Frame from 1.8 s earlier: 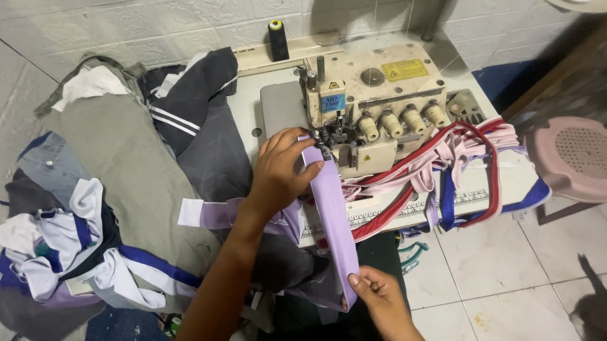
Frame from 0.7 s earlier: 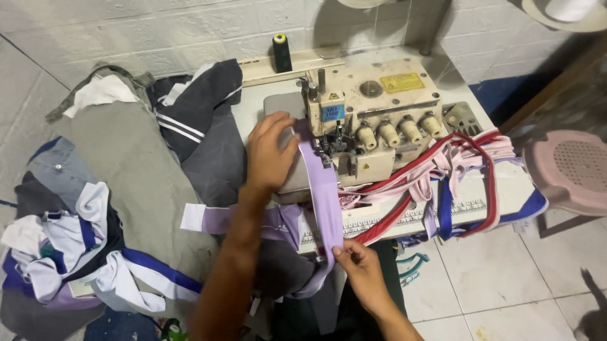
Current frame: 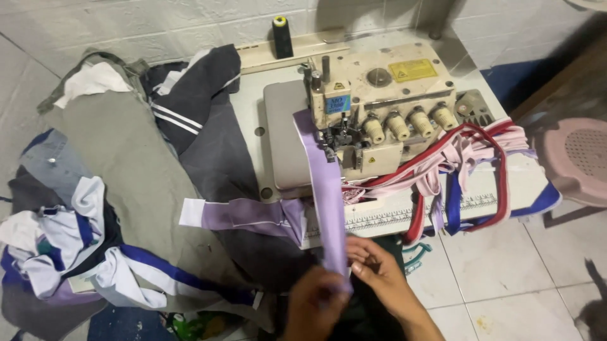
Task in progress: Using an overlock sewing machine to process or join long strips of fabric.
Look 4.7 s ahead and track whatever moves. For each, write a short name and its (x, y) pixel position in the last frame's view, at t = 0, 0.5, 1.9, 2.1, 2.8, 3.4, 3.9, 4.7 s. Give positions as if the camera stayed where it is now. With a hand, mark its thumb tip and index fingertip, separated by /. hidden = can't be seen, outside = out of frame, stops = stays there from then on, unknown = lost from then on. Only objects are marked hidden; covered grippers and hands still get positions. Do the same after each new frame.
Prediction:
long lilac fabric strip: (328, 194) (331, 203) (334, 219) (332, 216) (336, 215) (331, 206) (330, 193) (324, 198)
left hand: (347, 293)/(344, 287) (316, 257)/(317, 242) (317, 179)/(313, 157) (317, 177)/(312, 156) (315, 159)/(311, 136) (306, 128)/(305, 106) (291, 104)/(298, 79) (300, 134)/(303, 126)
right hand: (351, 267)/(344, 245) (354, 275)/(350, 282) (347, 292)/(340, 289) (347, 290)/(343, 299) (355, 292)/(341, 307) (346, 285)/(332, 301) (341, 267)/(330, 284) (342, 256)/(341, 244)

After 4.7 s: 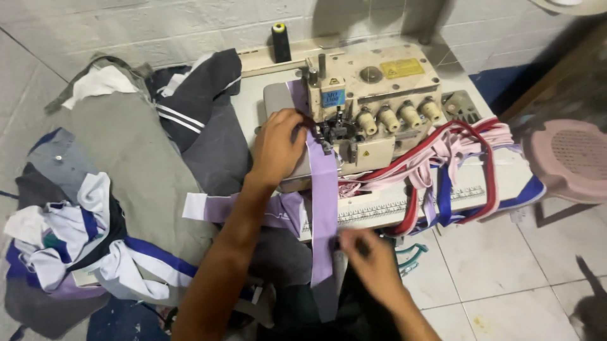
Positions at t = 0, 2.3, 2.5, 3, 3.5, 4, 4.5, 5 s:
long lilac fabric strip: (324, 189) (331, 173) (328, 174) (332, 177) (329, 178) (332, 185) (334, 192) (332, 185)
left hand: (301, 129)/(304, 122) (295, 63)/(292, 52) (291, 63)/(292, 51) (292, 101)/(293, 84) (292, 115)/(298, 90) (314, 134)/(310, 115) (310, 130)/(312, 105) (311, 116)/(309, 91)

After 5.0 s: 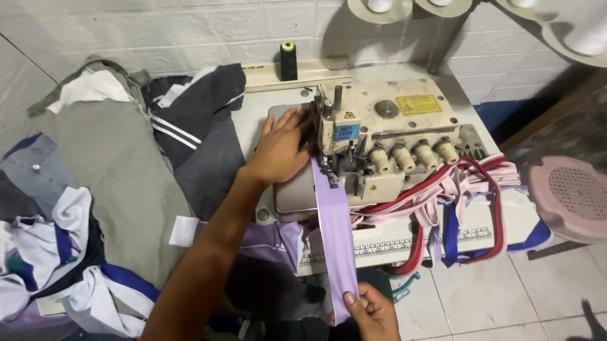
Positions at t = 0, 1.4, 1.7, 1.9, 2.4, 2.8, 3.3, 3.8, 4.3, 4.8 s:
long lilac fabric strip: (335, 218) (327, 201) (322, 192) (327, 192) (331, 194) (328, 192) (322, 175) (325, 184) (330, 195) (330, 197)
left hand: (317, 142)/(316, 115) (305, 118)/(300, 96) (303, 117)/(297, 95) (305, 116)/(300, 93) (307, 118)/(302, 95) (308, 116)/(303, 98) (301, 117)/(302, 113) (304, 125)/(302, 119) (303, 127)/(306, 117) (311, 128)/(305, 106)
right hand: (345, 295)/(338, 298) (328, 317)/(324, 314) unknown

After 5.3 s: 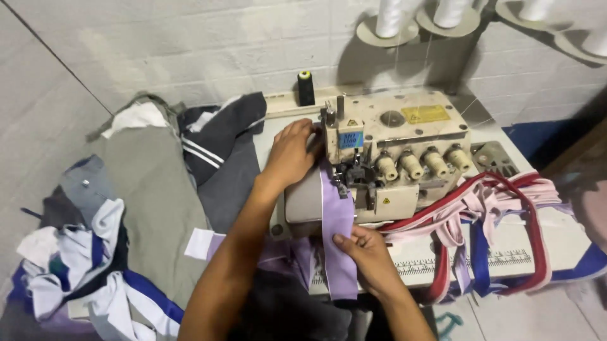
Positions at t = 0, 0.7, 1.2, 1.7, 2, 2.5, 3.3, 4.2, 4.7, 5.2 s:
long lilac fabric strip: (338, 218) (342, 218) (344, 224) (346, 232) (347, 229) (345, 222) (343, 213) (339, 209) (338, 208) (339, 201)
left hand: (318, 144)/(315, 128) (328, 182)/(328, 178) (326, 185)/(327, 177) (336, 202)/(337, 189) (335, 202)/(332, 180) (327, 191)/(327, 170) (308, 140)/(313, 117) (307, 158)/(314, 152) (328, 199)/(329, 191) (328, 194)/(331, 178)
right hand: (335, 240)/(332, 239) (353, 262)/(344, 256) (354, 268)/(344, 264) (356, 273)/(346, 273) (354, 275)/(346, 278) (350, 271)/(341, 270) (346, 262)/(340, 262) (343, 250)/(337, 250) (345, 243)/(340, 255) (352, 242)/(341, 241)

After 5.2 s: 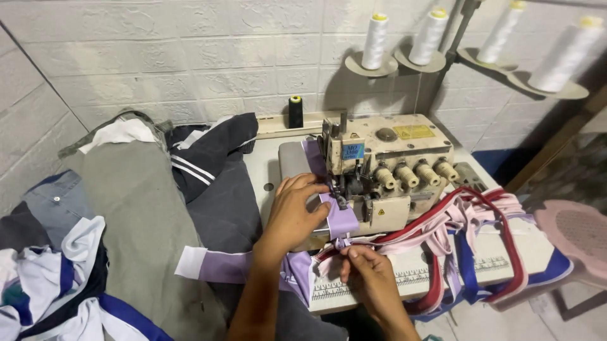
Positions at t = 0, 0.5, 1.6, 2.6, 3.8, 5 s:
long lilac fabric strip: (338, 212) (333, 204) (319, 173) (302, 197) (344, 257) (325, 256)
left hand: (328, 205)/(329, 190) (320, 187)/(321, 181) (303, 146)/(314, 131) (323, 248)/(323, 225) (344, 245)/(347, 234) (326, 231)/(333, 221)
right hand: (351, 252)/(339, 252) (345, 264)/(338, 264) (342, 266)/(335, 265) (334, 263)/(326, 260) (342, 286)/(336, 302) (307, 302)/(306, 312)

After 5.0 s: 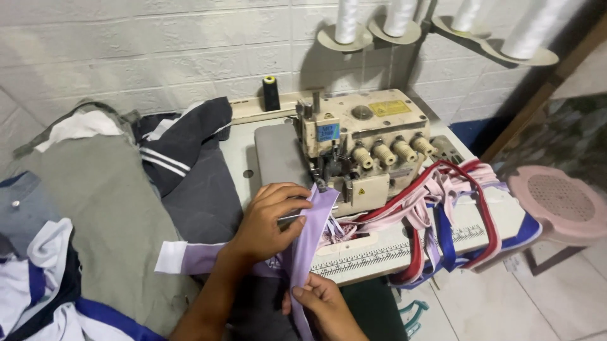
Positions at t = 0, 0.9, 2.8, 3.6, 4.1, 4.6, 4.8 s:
long lilac fabric strip: (307, 242) (327, 244) (326, 224) (327, 237) stops
left hand: (306, 217)/(312, 206) (315, 224)/(315, 200) (315, 215)/(311, 196) (308, 219)/(305, 203) (306, 217)/(304, 202) (306, 216)/(304, 202) (307, 219)/(306, 190)
right hand: (292, 288)/(292, 297) (342, 292)/(340, 307) unknown

